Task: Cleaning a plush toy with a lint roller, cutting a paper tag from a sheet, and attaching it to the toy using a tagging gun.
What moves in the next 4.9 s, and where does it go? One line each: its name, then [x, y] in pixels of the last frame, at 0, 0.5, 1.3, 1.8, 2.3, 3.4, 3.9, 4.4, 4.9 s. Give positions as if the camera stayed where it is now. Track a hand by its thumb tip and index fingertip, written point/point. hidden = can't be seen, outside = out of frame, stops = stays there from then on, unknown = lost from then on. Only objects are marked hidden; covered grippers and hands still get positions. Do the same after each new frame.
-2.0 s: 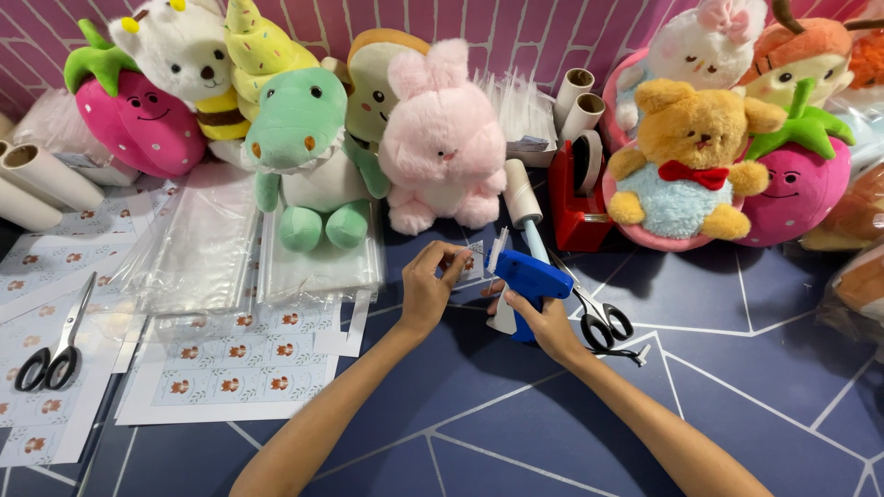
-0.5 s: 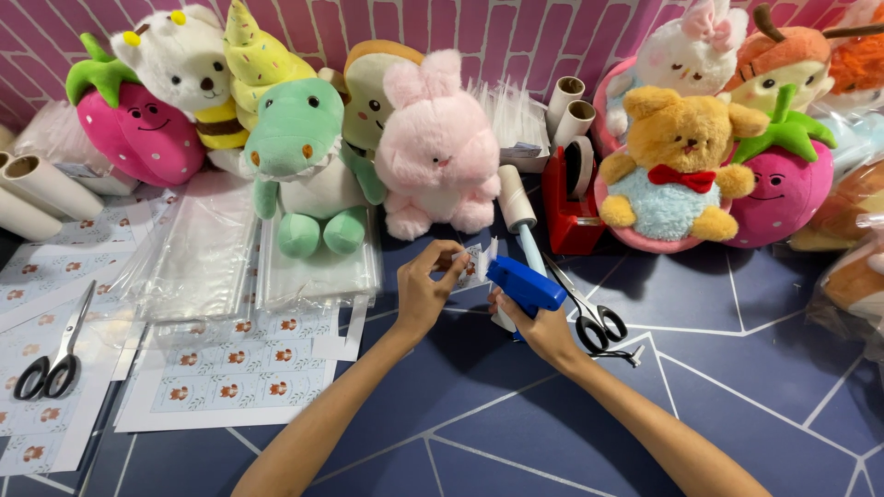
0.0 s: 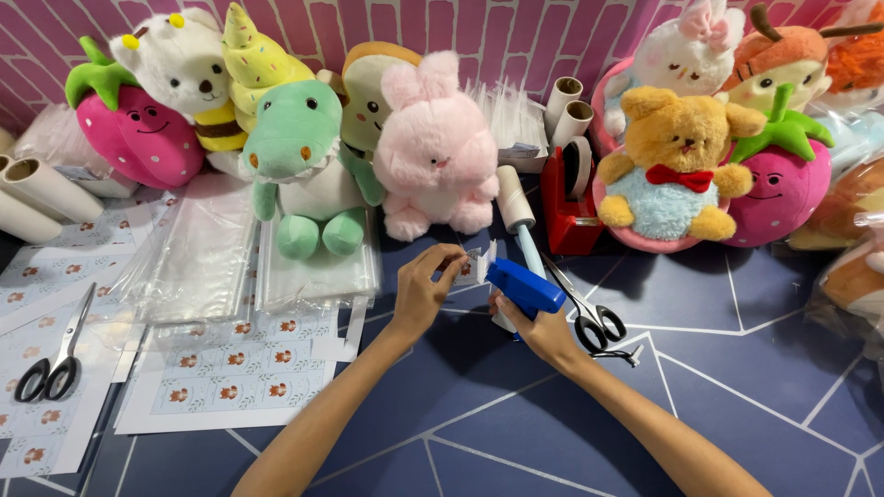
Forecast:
blue tagging gun: [525, 291] [527, 292] [530, 291] [529, 287] [538, 280] [561, 284] [624, 167] [549, 141] [561, 138]
pink plush bunny: [437, 159] [437, 159] [437, 159] [437, 159] [437, 159] [447, 182] [469, 246] [468, 236] [460, 236]
small paper tag with bear print: [467, 266] [474, 259] [484, 268] [484, 268] [492, 257] [513, 253] [562, 128] [503, 103] [508, 99]
left hand: [467, 258]/[465, 259] [468, 260]/[469, 264] [483, 266]/[482, 266] [488, 260]/[487, 259] [392, 196]/[408, 198] [449, 117]/[430, 104] [483, 175]/[467, 156] [487, 164]/[478, 141] [464, 168]/[460, 163]
right hand: [484, 294]/[491, 310] [488, 296]/[496, 315] [492, 296]/[487, 300] [495, 293]/[492, 296] [506, 285]/[500, 278] [541, 285]/[521, 290] [581, 171]/[570, 163] [488, 169]/[517, 136] [512, 158]/[516, 153]

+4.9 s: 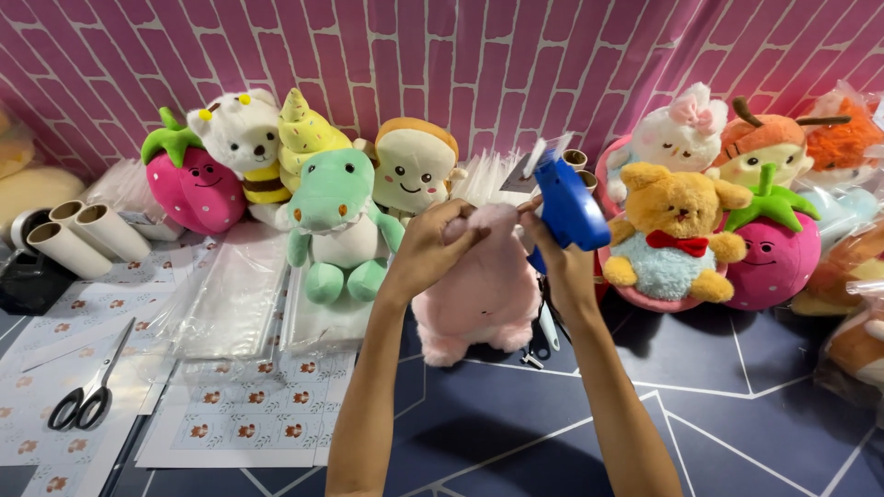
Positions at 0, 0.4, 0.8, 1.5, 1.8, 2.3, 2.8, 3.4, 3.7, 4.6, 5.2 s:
blue tagging gun: [568, 207] [550, 295] [545, 296] [542, 289] [543, 290] [543, 288] [542, 289] [544, 285] [543, 283] [541, 286] [540, 291]
small paper tag with bear print: [522, 174] [537, 225] [538, 239] [539, 238] [540, 239] [544, 239] [544, 238] [546, 236] [546, 233] [543, 234] hidden
left hand: [484, 228]/[480, 224] [485, 231]/[490, 220] [489, 236]/[496, 219] [494, 236]/[496, 214] [505, 233]/[501, 214] [507, 233]/[510, 220] [506, 238]/[511, 230] [504, 238]/[511, 232] [505, 238]/[511, 231] [501, 244]/[526, 209] [504, 248]/[531, 232]
right hand: [525, 222]/[528, 218] [538, 281]/[548, 259] [533, 285]/[540, 267] [527, 285]/[536, 263] [525, 285]/[535, 264] [529, 280]/[537, 265] [522, 279]/[535, 265] [526, 277]/[536, 265] [528, 276]/[536, 267] [532, 272]/[542, 259] [540, 266]/[541, 257]

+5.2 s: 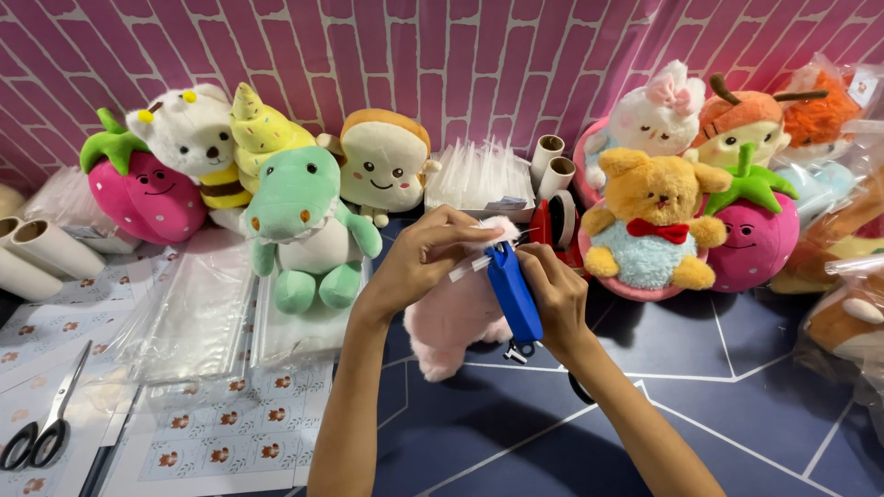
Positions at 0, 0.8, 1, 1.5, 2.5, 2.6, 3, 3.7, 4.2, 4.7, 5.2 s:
blue tagging gun: [514, 294] [514, 292] [511, 291] [514, 285] [538, 278] [536, 276] [537, 273] [531, 271] [522, 270] [549, 291] [585, 249]
pink plush bunny: [457, 304] [459, 303] [456, 302] [459, 299] [480, 299] [480, 297] [478, 297] [473, 297] [467, 296] [449, 272] [448, 274]
small paper tag with bear print: hidden hidden hidden hidden [532, 223] [531, 222] [530, 223] [524, 223] [517, 225] [441, 198] [473, 212]
left hand: [472, 254]/[499, 237] [475, 253]/[504, 224] [467, 252]/[496, 203] [472, 243]/[502, 218] [492, 235]/[513, 221] [490, 232]/[512, 218] [487, 230]/[508, 216] [488, 223]/[496, 212] [478, 226]/[480, 211] [414, 204]/[410, 191] [451, 209]/[444, 189]
right hand: [512, 268]/[514, 257] [512, 268]/[516, 257] [513, 267]/[515, 257] [509, 268]/[516, 256] [523, 263]/[536, 267] [521, 262]/[535, 266] [519, 258]/[527, 262] [511, 265]/[519, 252] [500, 272]/[511, 250] [511, 284]/[519, 290] [547, 244]/[546, 253]

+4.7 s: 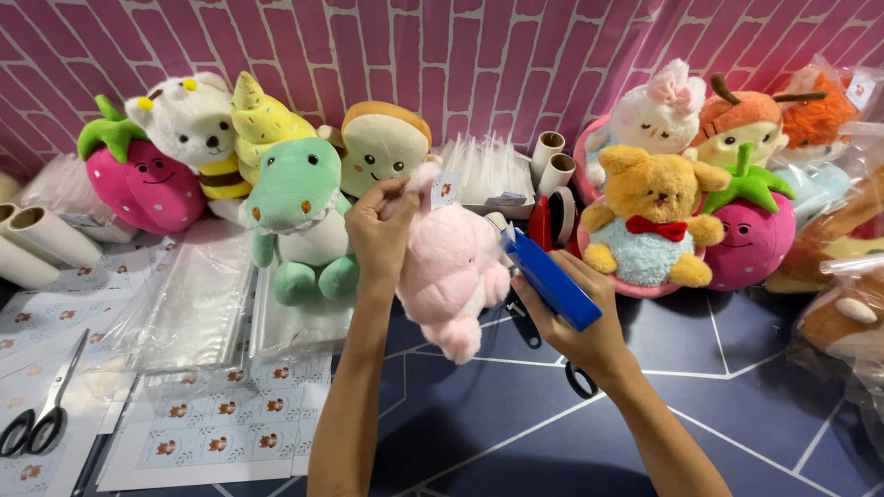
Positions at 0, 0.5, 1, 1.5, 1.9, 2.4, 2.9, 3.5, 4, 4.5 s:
blue tagging gun: [552, 282] [592, 239] [587, 257] [639, 295] [652, 324] [662, 349] [657, 357] stops
pink plush bunny: [450, 265] [450, 266] [454, 269] [447, 281] [451, 290] [455, 287] [451, 294] [447, 281] stops
small paper tag with bear print: [443, 191] [475, 205] [474, 204] [460, 214] [460, 221] [471, 218] [480, 234] [473, 226] [473, 217] [464, 204]
left hand: [417, 196]/[413, 183] [454, 201]/[447, 181] [455, 242]/[427, 197] [420, 228]/[414, 207] [424, 228]/[415, 225] [423, 239]/[409, 216] [419, 242]/[412, 219] [411, 218]/[408, 207] [408, 209]/[400, 190] [435, 258]/[406, 221]
right hand: [513, 276]/[520, 283] [549, 238]/[548, 247] [541, 257]/[555, 251] [601, 303]/[610, 280] [635, 329]/[649, 315] [659, 355]/[670, 345] [605, 320]/[612, 300] [468, 210]/[469, 192] [470, 232]/[470, 206] [465, 241]/[479, 197]

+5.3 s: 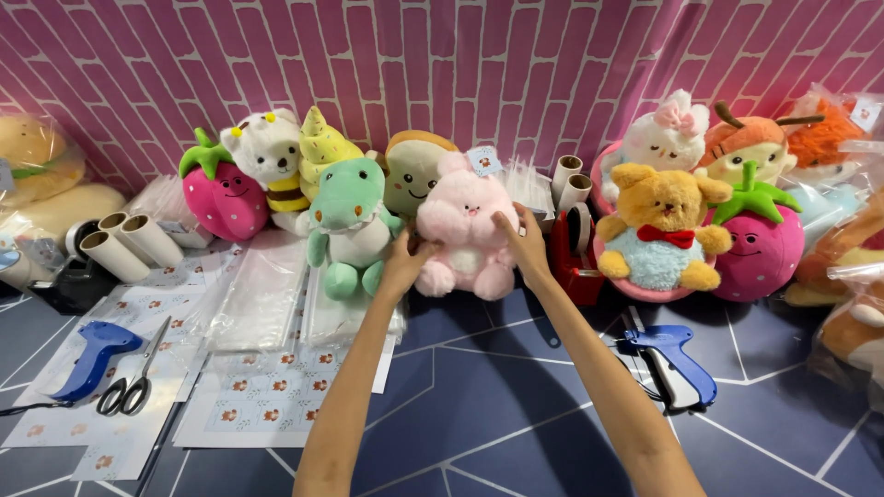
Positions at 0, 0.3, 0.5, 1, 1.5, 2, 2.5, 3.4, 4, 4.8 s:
pink plush bunny: [467, 229] [468, 217] [469, 212] [467, 214] stops
small paper tag with bear print: [483, 162] [477, 153] [478, 147] [476, 150] [481, 147] [475, 147] stops
left hand: [438, 239]/[417, 220] [438, 240]/[422, 216] [437, 228]/[419, 209] [441, 236]/[415, 214] [432, 247]/[416, 214] [425, 246]/[408, 219] [412, 254]/[406, 240] [428, 255]/[428, 259] [430, 258]/[426, 253] [354, 337]/[340, 315]
right hand: [496, 209]/[513, 202] [490, 199]/[511, 183] [491, 194]/[512, 176] [484, 208]/[514, 175] [484, 205]/[510, 180] [489, 216]/[517, 185] [502, 256]/[518, 219] [498, 257]/[505, 229] [490, 260]/[503, 224] [443, 323]/[430, 317]

